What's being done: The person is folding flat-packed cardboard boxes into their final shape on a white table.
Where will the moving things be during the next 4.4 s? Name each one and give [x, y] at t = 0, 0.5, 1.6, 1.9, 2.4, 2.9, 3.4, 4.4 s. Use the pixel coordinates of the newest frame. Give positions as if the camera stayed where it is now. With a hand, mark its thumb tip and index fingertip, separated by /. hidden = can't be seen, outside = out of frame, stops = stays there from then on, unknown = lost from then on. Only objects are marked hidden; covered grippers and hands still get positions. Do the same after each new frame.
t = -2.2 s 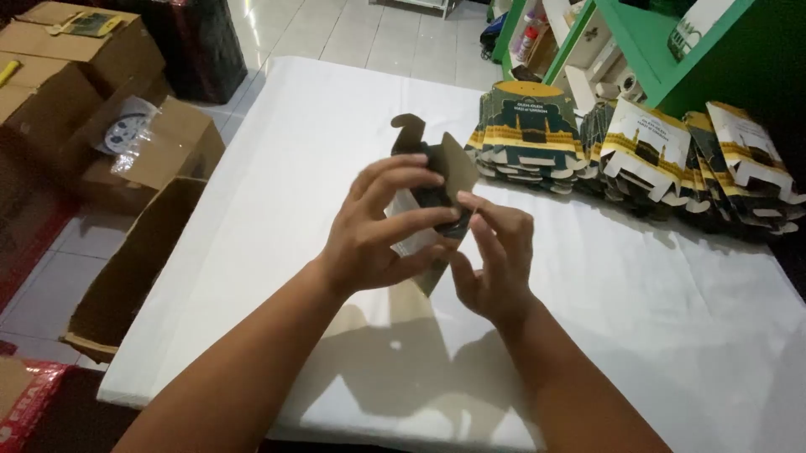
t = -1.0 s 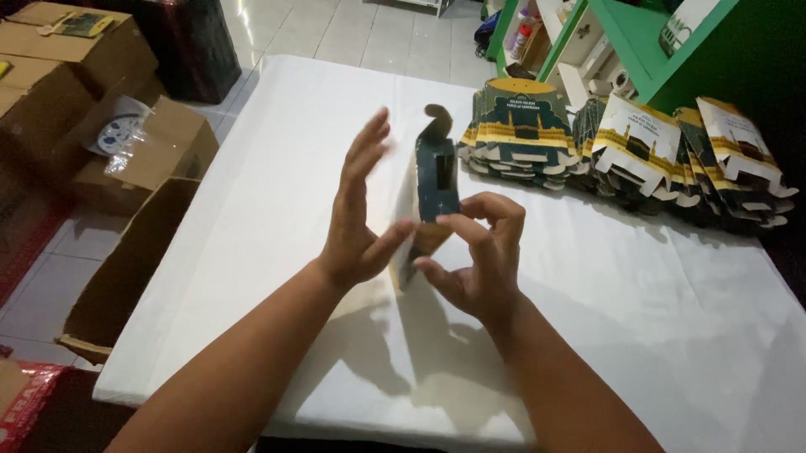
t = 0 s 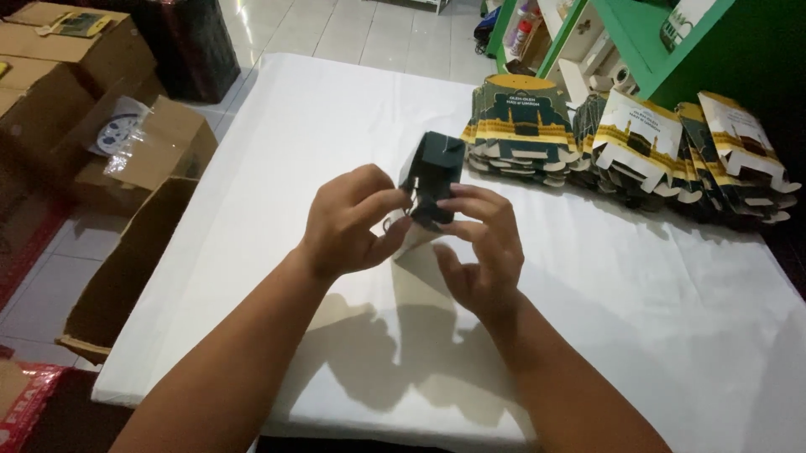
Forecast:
green and gold cardboard gift box: [428, 191] [426, 187] [446, 188] [442, 197] [449, 204] [449, 202] [427, 200] [415, 192]
left hand: [410, 214]/[414, 203] [422, 222]/[412, 215] [415, 204]/[420, 184] [422, 212]/[438, 199] [422, 228]/[404, 219] [421, 220]/[406, 216] [421, 227]/[425, 187] [426, 212]/[416, 203]
right hand: [433, 239]/[436, 231] [431, 224]/[430, 225] [466, 215]/[467, 195] [437, 217]/[449, 209] [448, 208]/[458, 211] [442, 214]/[452, 223] [444, 221]/[438, 191] [429, 221]/[448, 190]

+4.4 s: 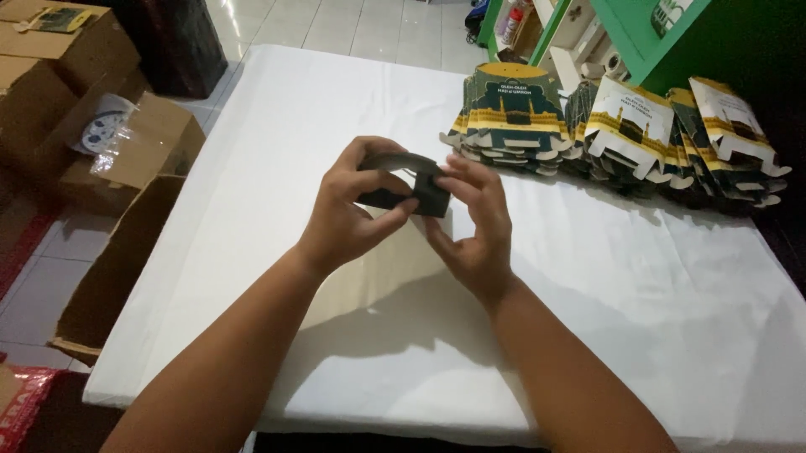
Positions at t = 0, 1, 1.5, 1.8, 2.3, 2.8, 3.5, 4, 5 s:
green and gold cardboard gift box: [405, 184] [414, 178] [440, 193] [447, 206] [458, 213] [448, 205] [442, 194] [427, 194] [438, 189]
left hand: [418, 204]/[407, 195] [394, 174]/[371, 126] [414, 195]/[426, 145] [417, 226]/[446, 169] [427, 255]/[468, 208] [429, 252]/[443, 194] [430, 241]/[440, 181] [416, 208]/[405, 148] [412, 215]/[424, 170]
right hand: [421, 213]/[439, 181] [418, 219]/[444, 185] [449, 222]/[470, 159] [449, 222]/[468, 151] [482, 201]/[485, 167] [450, 206]/[470, 154] [426, 242]/[480, 152] [441, 226]/[468, 170] [440, 213]/[476, 166]

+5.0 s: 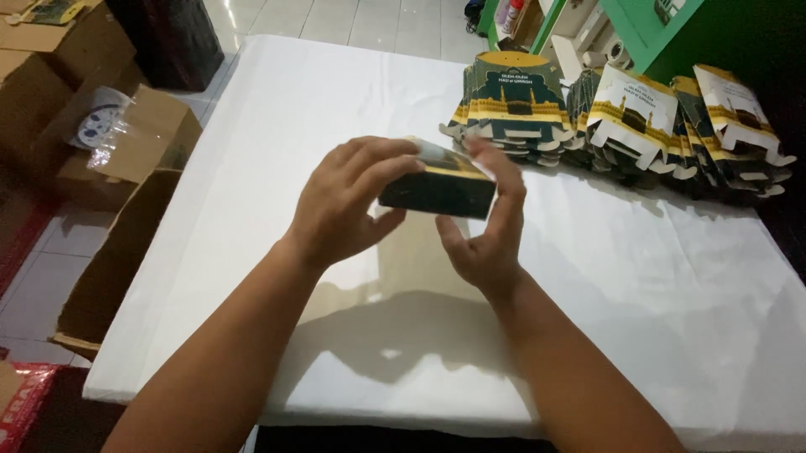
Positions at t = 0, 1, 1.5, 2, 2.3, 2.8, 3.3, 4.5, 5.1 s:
green and gold cardboard gift box: [437, 181] [409, 174] [415, 185] [423, 204] [409, 189] [412, 192] [414, 190] [413, 196] [410, 206]
left hand: [411, 208]/[423, 162] [434, 237]/[394, 110] [417, 215]/[404, 137] [407, 227]/[419, 146] [421, 233]/[407, 135] [380, 185]/[388, 130] [371, 176]/[387, 157] [406, 185]/[398, 177] [421, 193]/[416, 187]
right hand: [440, 205]/[476, 157] [459, 183]/[445, 162] [495, 178]/[483, 166] [483, 256]/[438, 206] [452, 200]/[454, 179] [439, 199]/[446, 177] [442, 198]/[459, 171] [427, 209]/[452, 194] [411, 210]/[416, 175]

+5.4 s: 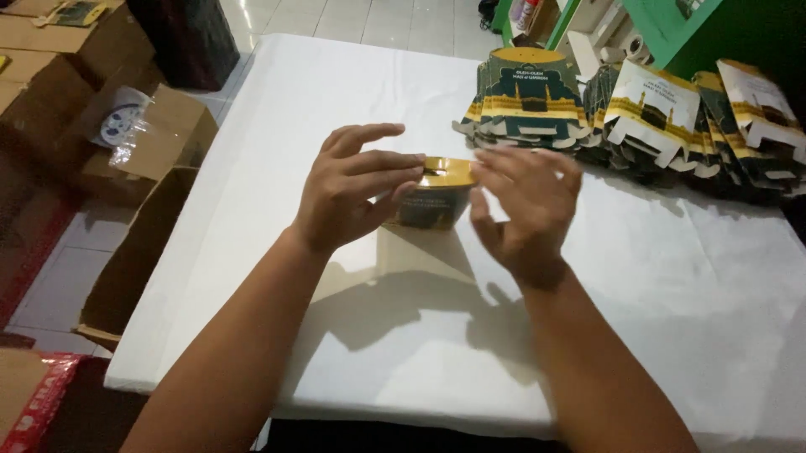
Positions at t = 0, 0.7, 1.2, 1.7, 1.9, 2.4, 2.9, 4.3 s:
green and gold cardboard gift box: [431, 193] [432, 172] [101, 187] [128, 291] stops
green and gold cardboard gift box: [529, 91] [529, 91] [529, 91] [529, 91] [529, 91] [529, 92] [484, 49] [429, 158]
left hand: [420, 180]/[423, 176] [410, 212]/[394, 157] [69, 199]/[31, 191] [300, 147]/[267, 98] [428, 194]/[419, 159] [424, 196]/[425, 174] [380, 153]/[408, 160] [441, 240]/[415, 137]
right hand: [473, 192]/[469, 169] [438, 199]/[525, 130] [416, 237]/[428, 176] [420, 223]/[426, 187] [440, 178]/[446, 162] [495, 114]/[515, 102] [544, 59]/[547, 57] [428, 215]/[437, 149]

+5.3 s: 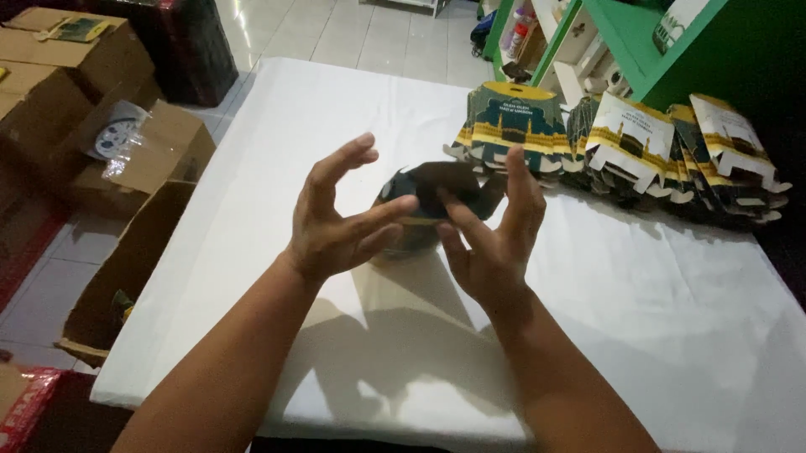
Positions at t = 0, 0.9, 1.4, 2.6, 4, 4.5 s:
green and gold cardboard gift box: [428, 208] [405, 190] [447, 180] [433, 177] [453, 193] [431, 188]
left hand: [405, 227]/[416, 206] [396, 182]/[410, 180] [434, 227]/[446, 196] [428, 220]/[432, 207] [432, 239]/[448, 196] [417, 223]/[423, 202]
right hand: [442, 226]/[440, 198] [450, 226]/[432, 204] [428, 231]/[438, 204] [427, 228]/[443, 214] [466, 202]/[460, 193] [434, 233]/[438, 231]

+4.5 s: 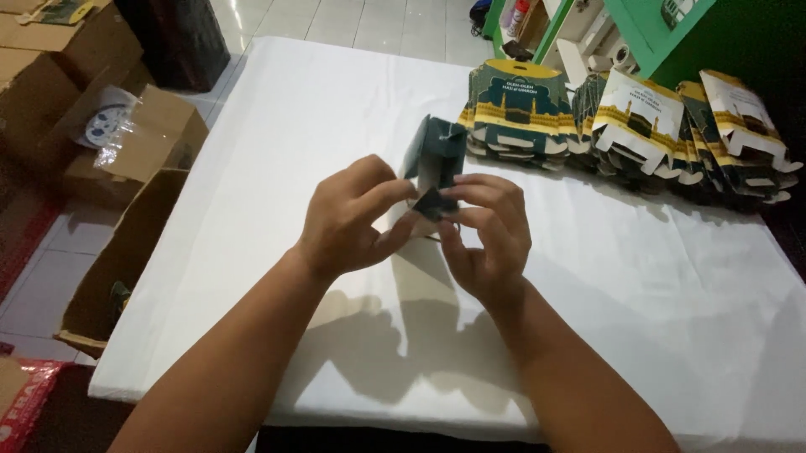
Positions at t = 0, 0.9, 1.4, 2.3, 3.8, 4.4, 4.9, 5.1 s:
green and gold cardboard gift box: [432, 172] [426, 167] [433, 166] [436, 186] [440, 199] [433, 195] [416, 193] [424, 197]
left hand: [417, 209]/[424, 187] [421, 221]/[419, 211] [415, 205]/[407, 174] [410, 201]/[417, 184] [414, 218]/[396, 210] [414, 210]/[413, 182] [414, 207]/[419, 193] [425, 219]/[435, 198]
right hand: [436, 219]/[440, 217] [424, 220]/[435, 214] [434, 258]/[418, 205] [429, 209]/[436, 203] [440, 195]/[438, 205] [442, 210]/[436, 193] [431, 208]/[440, 196] [434, 201]/[453, 195]

